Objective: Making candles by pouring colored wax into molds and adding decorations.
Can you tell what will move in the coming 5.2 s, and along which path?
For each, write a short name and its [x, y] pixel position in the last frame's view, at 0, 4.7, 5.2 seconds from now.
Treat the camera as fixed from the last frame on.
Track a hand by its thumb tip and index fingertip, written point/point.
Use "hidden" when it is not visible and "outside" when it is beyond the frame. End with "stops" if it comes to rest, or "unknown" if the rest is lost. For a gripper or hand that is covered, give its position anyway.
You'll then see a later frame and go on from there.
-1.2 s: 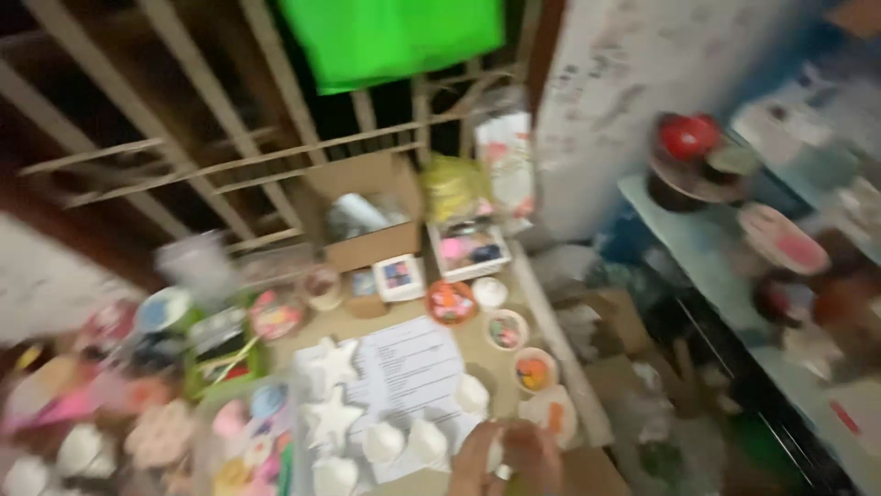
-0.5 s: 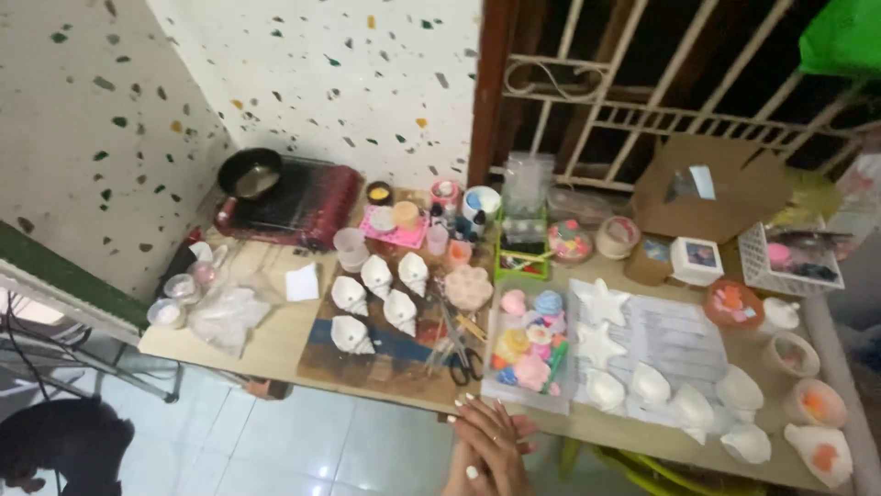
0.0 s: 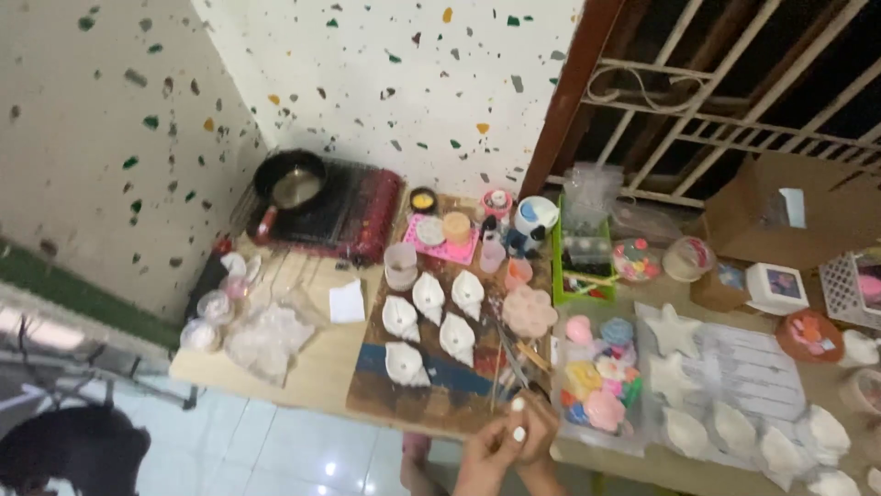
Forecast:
right hand: [511, 412]/[514, 405] [587, 250]/[596, 243] [579, 249]/[589, 248]

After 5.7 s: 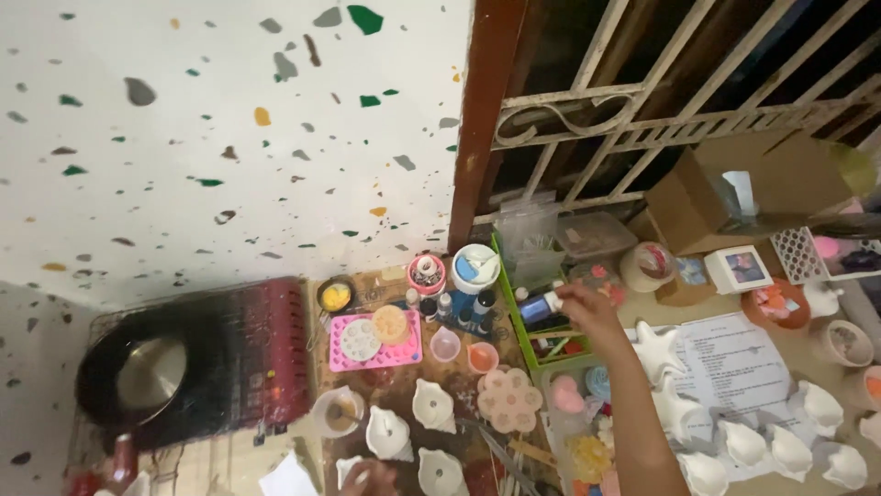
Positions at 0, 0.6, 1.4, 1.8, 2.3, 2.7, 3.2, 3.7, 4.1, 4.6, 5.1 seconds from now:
small blue dye bottle: [537, 309] outside outside outside outside outside outside outside outside outside outside
small white bottle cap: [553, 300] outside outside outside outside stops
left hand: [405, 493]/[397, 479] outside outside outside outside outside outside outside outside outside outside
right hand: [565, 304]/[558, 299] outside outside outside outside/[483, 493] outside/[492, 483] outside outside outside outside outside

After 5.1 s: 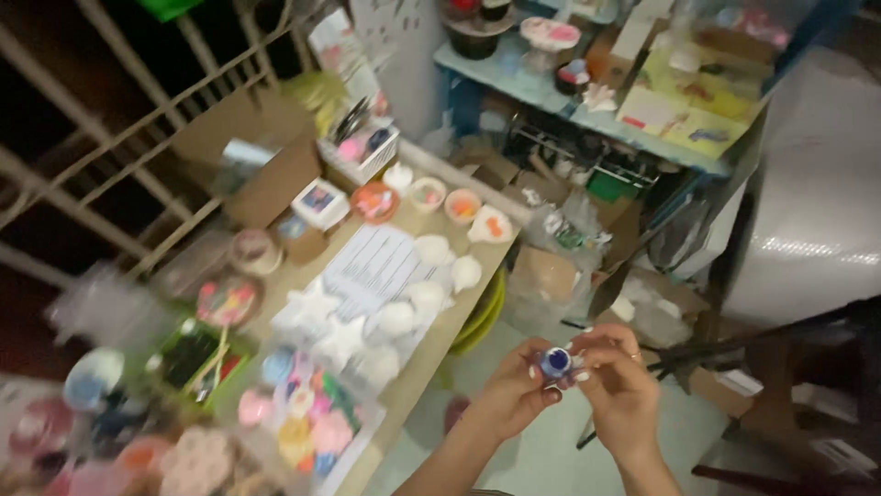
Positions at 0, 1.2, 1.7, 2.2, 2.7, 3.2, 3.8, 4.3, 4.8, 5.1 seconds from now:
small blue dye bottle: [555, 365] [495, 203] [451, 373] outside outside outside outside outside outside outside
left hand: [533, 368]/[550, 353] [482, 234]/[482, 219] [447, 404]/[425, 367] outside outside outside outside outside outside outside
right hand: [573, 369]/[577, 363] [615, 103]/[610, 106] [477, 167]/[471, 175] unknown

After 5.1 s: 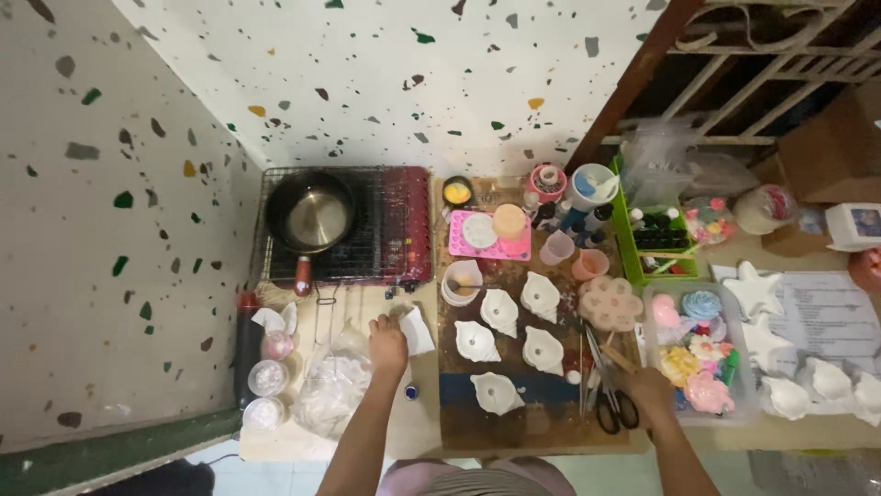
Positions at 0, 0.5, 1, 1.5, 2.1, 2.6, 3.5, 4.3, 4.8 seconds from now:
long thin metal spoon: [593, 347] [572, 348] [528, 335] [526, 368] [540, 379] [543, 374] [549, 365] [567, 391] [557, 355]
white paper tissue: [414, 331] [490, 314] [521, 298] [507, 307] [505, 324] [506, 339] [514, 320] [521, 365] [521, 297]
left hand: [400, 336]/[395, 318] [461, 320]/[453, 324] [502, 326]/[489, 287] [500, 316]/[494, 305] [491, 328]/[494, 312] [474, 343]/[492, 320] [473, 320]/[490, 313] [493, 378]/[526, 363] [503, 300]/[499, 294]
right hand: [615, 369]/[634, 381] [598, 378]/[591, 370] [547, 372]/[543, 361] [541, 402]/[532, 400] [566, 417]/[557, 410] [584, 430]/[578, 422] [579, 412]/[565, 413] [616, 442]/[609, 424] [588, 414]/[583, 407]

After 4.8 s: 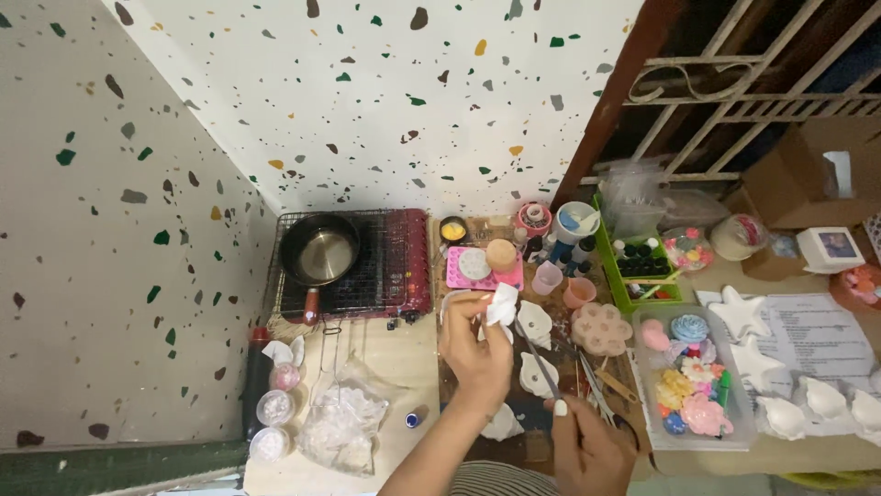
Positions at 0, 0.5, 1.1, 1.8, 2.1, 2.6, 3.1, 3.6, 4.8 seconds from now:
long thin metal spoon: [534, 354] [545, 344] [545, 345] [523, 370] [517, 370] [512, 323] [520, 341] [541, 351] [509, 357]
white paper tissue: [501, 306] [514, 308] [513, 308] [502, 317] [503, 318] [513, 336] [518, 339] [537, 361] [520, 394]
left hand: [484, 306]/[479, 299] [499, 304]/[501, 295] [492, 305]/[500, 291] [502, 316]/[500, 302] [504, 318]/[504, 307] [519, 341]/[519, 327] [523, 333]/[524, 328] [537, 364]/[537, 350] [501, 326]/[501, 329]
right hand: [565, 408]/[561, 403] [568, 404]/[553, 404] [563, 403]/[549, 402] [533, 410]/[525, 408] [526, 405]/[522, 397] [541, 390]/[540, 381] [524, 406]/[529, 414] [536, 404]/[542, 370] [532, 413]/[533, 405]

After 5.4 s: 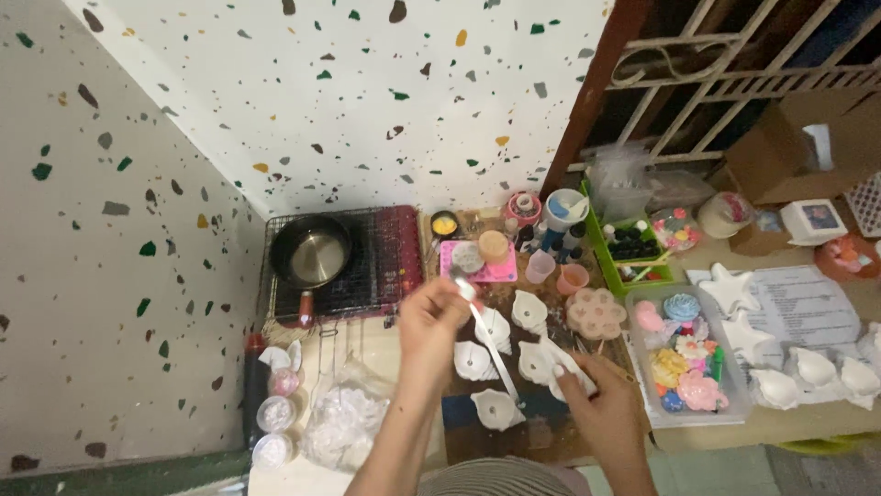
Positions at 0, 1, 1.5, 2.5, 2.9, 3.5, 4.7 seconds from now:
long thin metal spoon: [489, 340] [513, 337] [504, 336] [487, 330] [489, 330] [513, 347] [490, 326]
white paper tissue: [562, 368] [523, 352] [507, 359] [516, 386] [527, 354] [523, 350] [542, 367]
left hand: [461, 292]/[465, 294] [515, 322]/[504, 327] [500, 308]/[498, 316] [463, 283]/[461, 288] [473, 278]/[474, 287] [510, 301]/[506, 306] [473, 280]/[475, 280]
right hand: [562, 384]/[561, 373] [520, 357]/[519, 342] [516, 368]/[514, 356] [521, 389]/[516, 382] [545, 363]/[542, 351] [527, 350]/[520, 336] [541, 380]/[537, 372]

